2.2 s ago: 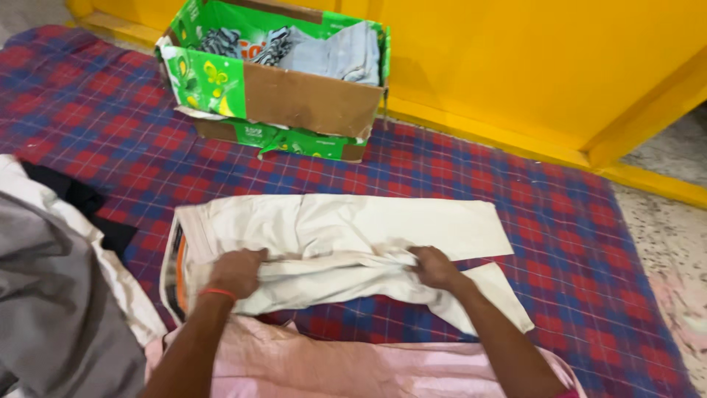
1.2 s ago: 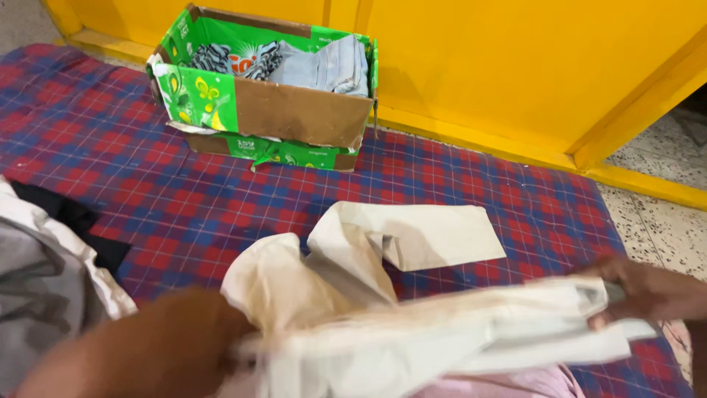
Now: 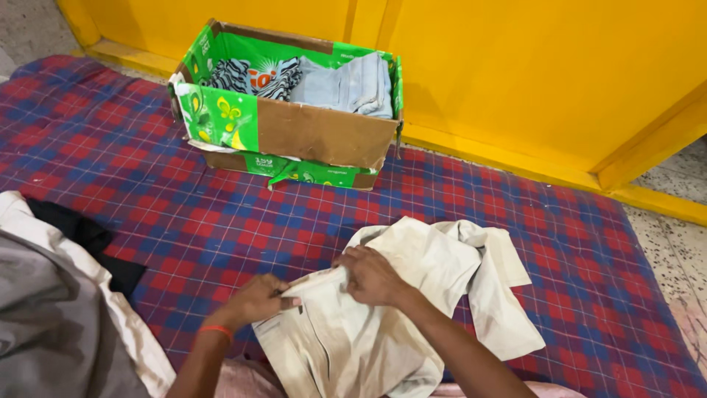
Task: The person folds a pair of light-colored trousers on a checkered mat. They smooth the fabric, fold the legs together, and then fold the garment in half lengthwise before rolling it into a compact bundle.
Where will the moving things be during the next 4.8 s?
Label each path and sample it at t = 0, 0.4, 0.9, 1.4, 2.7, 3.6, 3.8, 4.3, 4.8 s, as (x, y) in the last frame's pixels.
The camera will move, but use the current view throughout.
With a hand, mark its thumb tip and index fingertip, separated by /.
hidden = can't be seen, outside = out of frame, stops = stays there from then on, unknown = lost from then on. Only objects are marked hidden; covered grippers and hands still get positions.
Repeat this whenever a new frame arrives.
cream trousers: (392, 304) (381, 314) (352, 333) (298, 351) (448, 268) (445, 271) (445, 272) (448, 266) (441, 290)
left hand: (302, 303)/(294, 299) (290, 320)/(289, 296) outside outside (319, 326)/(328, 306) (303, 312)/(318, 303) (315, 330)/(322, 308) (321, 291)/(329, 272) (303, 328)/(306, 320)
right hand: (357, 284)/(338, 265) (362, 288)/(329, 241) (327, 296)/(302, 269) (432, 308)/(428, 291) (479, 320)/(478, 311) (456, 328)/(444, 318) (454, 330)/(447, 317) (451, 319)/(447, 305) (407, 342)/(398, 323)

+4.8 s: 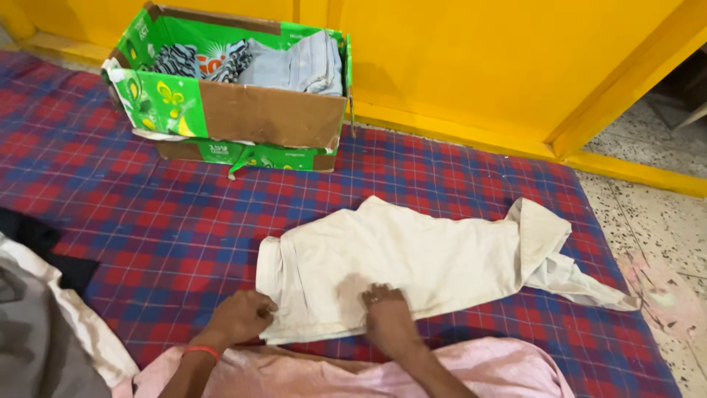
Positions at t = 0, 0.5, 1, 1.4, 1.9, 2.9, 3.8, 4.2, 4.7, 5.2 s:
cream trousers: (403, 265) (402, 268) (394, 269) (395, 268) (393, 268) (391, 266) (401, 255) (380, 249) (380, 237) (372, 270)
left hand: (267, 313)/(271, 306) (277, 242)/(274, 246) (247, 253)/(225, 258) (269, 277)/(258, 267) (268, 311)/(264, 312) (275, 340)/(279, 333) (278, 318)/(304, 291) (260, 222)/(278, 209) (219, 276)/(243, 258) (236, 306)/(242, 291)
right hand: (371, 318)/(362, 301) (296, 356)/(291, 318) (305, 348)/(301, 325) (307, 337)/(307, 319) (313, 338)/(313, 331) (328, 341)/(322, 328) (427, 309)/(415, 293) (477, 235)/(463, 229) (411, 298)/(402, 288) (385, 322)/(382, 320)

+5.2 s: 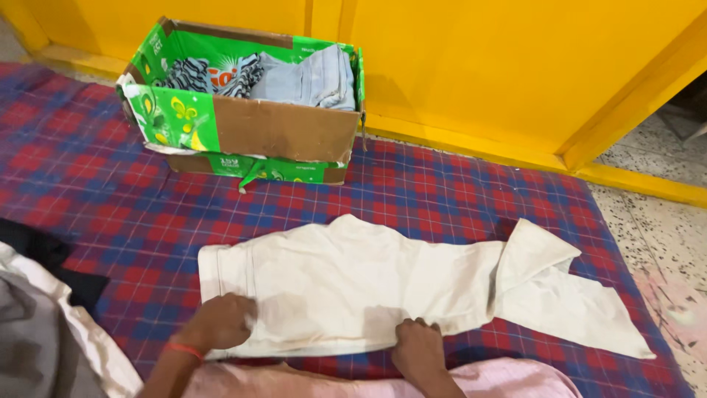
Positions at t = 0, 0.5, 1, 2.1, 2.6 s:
left hand: (249, 327)/(254, 310) (294, 291)/(285, 265) (296, 292)/(284, 266) (310, 308)/(295, 282) (329, 339)/(295, 295)
right hand: (401, 343)/(398, 340) (372, 268)/(383, 243) (336, 252)/(346, 225) (368, 321)/(383, 287) (340, 327)/(349, 294)

